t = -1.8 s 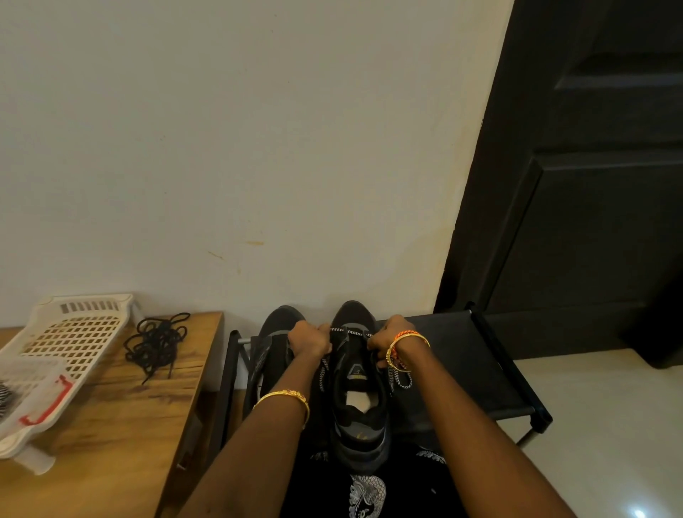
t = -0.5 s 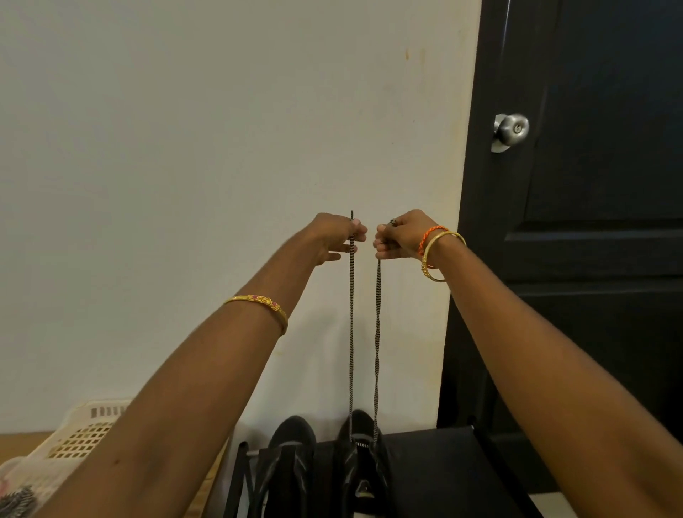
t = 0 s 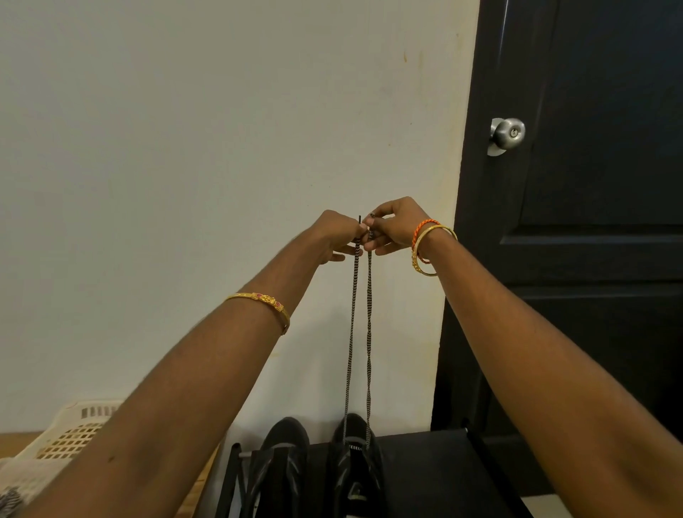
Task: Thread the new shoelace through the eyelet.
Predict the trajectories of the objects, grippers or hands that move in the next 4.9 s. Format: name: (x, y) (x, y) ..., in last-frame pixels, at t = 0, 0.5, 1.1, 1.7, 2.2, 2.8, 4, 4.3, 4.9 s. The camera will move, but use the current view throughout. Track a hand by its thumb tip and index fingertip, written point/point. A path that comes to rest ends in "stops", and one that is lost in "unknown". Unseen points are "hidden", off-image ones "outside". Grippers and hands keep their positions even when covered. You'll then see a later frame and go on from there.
black-and-white striped shoelace: (368, 336) (373, 339) (366, 445) (333, 443) stops
left hand: (364, 229)/(368, 236) (352, 235)/(362, 245) (321, 390)/(314, 374) (339, 453)/(341, 452) stops
right hand: (371, 221)/(367, 223) (374, 222)/(372, 224) (395, 400)/(394, 398) (360, 443)/(356, 438) (353, 450)/(351, 453) (356, 454)/(353, 450) (352, 453)/(350, 453) stops

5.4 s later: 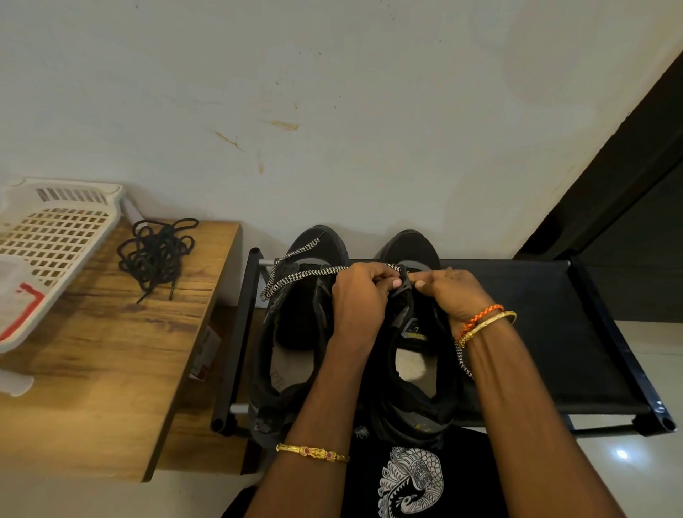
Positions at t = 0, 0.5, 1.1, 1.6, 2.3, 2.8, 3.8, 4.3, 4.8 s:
black-and-white striped shoelace: (388, 267) (397, 270) (402, 271) (389, 271) (393, 269) (367, 273) (384, 275) (325, 270) (379, 268)
left hand: (394, 279)/(398, 273) (398, 272)/(402, 273) (400, 278)/(395, 287) (373, 261)/(378, 271) (366, 255)/(370, 266) (301, 214)/(291, 201) (330, 242)/(318, 209) (404, 273)/(394, 284) (371, 280)/(359, 276)
right hand: (420, 290)/(407, 280) (422, 296)/(400, 277) (406, 283)/(407, 285) (405, 279)/(422, 268) (428, 307)/(439, 289) (433, 301)/(437, 293) (433, 296)/(438, 298) stops

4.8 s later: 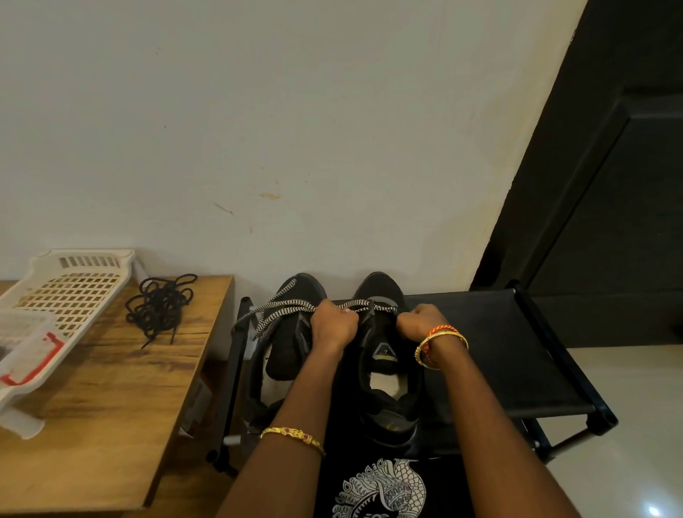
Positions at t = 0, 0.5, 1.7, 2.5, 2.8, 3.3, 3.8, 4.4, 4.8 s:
black-and-white striped shoelace: (352, 304) (360, 300) (357, 304) (320, 315) (318, 313) (323, 311) (323, 311) (380, 306) (368, 304)
left hand: (346, 314)/(336, 312) (331, 254)/(341, 248) (338, 260)/(338, 244) (380, 302)/(380, 305) (387, 310)/(387, 311) (395, 316)/(400, 317) (394, 315)/(392, 318) (384, 308)/(362, 310) (384, 319)/(362, 318)
right hand: (400, 324)/(401, 327) (396, 288)/(392, 273) (413, 272)/(409, 262) (394, 319)/(395, 318) (402, 316)/(399, 318) (405, 315)/(400, 316) (409, 317)/(402, 321) (461, 309)/(468, 304) (420, 304)/(418, 289)

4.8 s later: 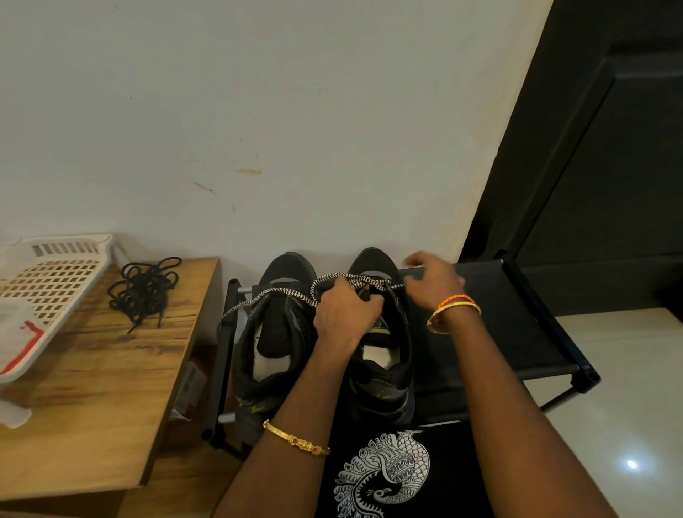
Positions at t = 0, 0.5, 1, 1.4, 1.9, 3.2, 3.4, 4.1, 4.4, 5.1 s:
black-and-white striped shoelace: (357, 279) (351, 281) (351, 281) (354, 284) (361, 282) (364, 282) (358, 282) (359, 281) (362, 282) (384, 270)
left hand: (374, 292)/(352, 293) (355, 305)/(332, 290) (359, 314)/(337, 299) (352, 316)/(336, 299) (352, 316)/(339, 298) (356, 314)/(344, 296) (356, 314)/(341, 295) (353, 311)/(340, 292) (366, 313)/(347, 295) (378, 242)/(378, 251)
right hand: (409, 276)/(407, 262) (417, 281)/(411, 278) (390, 285)/(386, 280) (405, 279)/(404, 288) (431, 280)/(432, 278) (425, 279)/(428, 277) (382, 279)/(378, 280) (390, 283)/(388, 285) (397, 280)/(395, 284) (400, 253)/(390, 238)

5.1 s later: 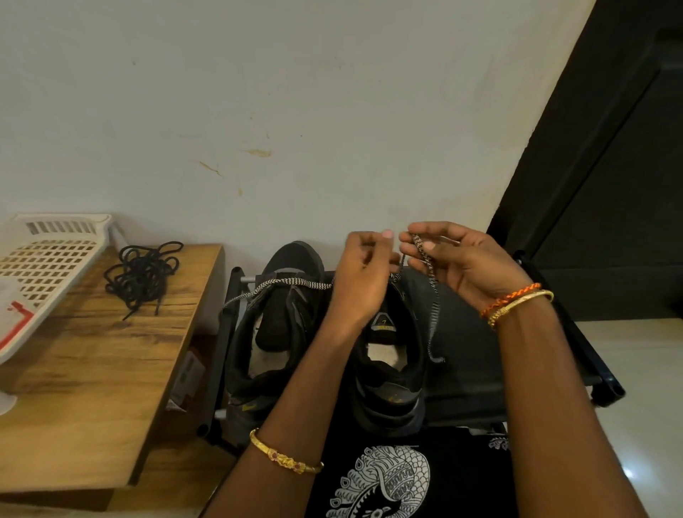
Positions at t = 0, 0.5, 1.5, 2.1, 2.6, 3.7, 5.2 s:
black-and-white striped shoelace: (401, 265) (384, 266) (365, 274) (383, 277) (367, 276) (366, 279) (353, 276)
left hand: (396, 234)/(395, 244) (344, 246)/(352, 267) (367, 253)/(364, 258) (374, 286)/(370, 286) (356, 283)/(364, 286) (335, 258)/(339, 267) (321, 264)/(315, 234)
right hand: (420, 246)/(410, 230) (449, 256)/(458, 244) (370, 263)/(362, 253) (401, 266)/(399, 264) (383, 276)/(379, 280) (392, 297)/(388, 271) (399, 295)/(404, 284)

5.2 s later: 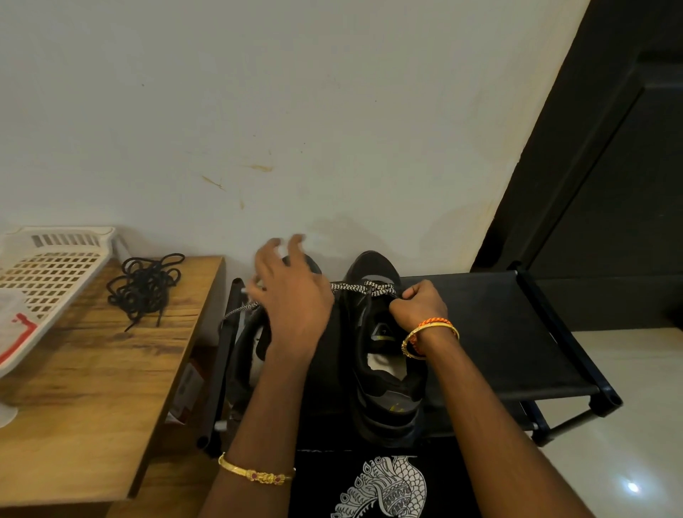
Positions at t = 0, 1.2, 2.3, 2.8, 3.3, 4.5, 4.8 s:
black-and-white striped shoelace: (352, 287) (359, 284) (351, 289) (341, 284) (338, 285) (303, 291) (300, 291)
left hand: (321, 276)/(315, 246) (333, 266)/(334, 296) (354, 241)/(369, 217) (278, 263)/(285, 267) (259, 269)/(267, 271) (400, 280)/(403, 287) (387, 277)/(389, 284)
right hand: (397, 306)/(402, 295) (387, 273)/(383, 275) (366, 261)/(359, 253) (430, 270)/(424, 268) (428, 286)/(429, 274) (400, 280)/(417, 254) (394, 275)/(413, 251)

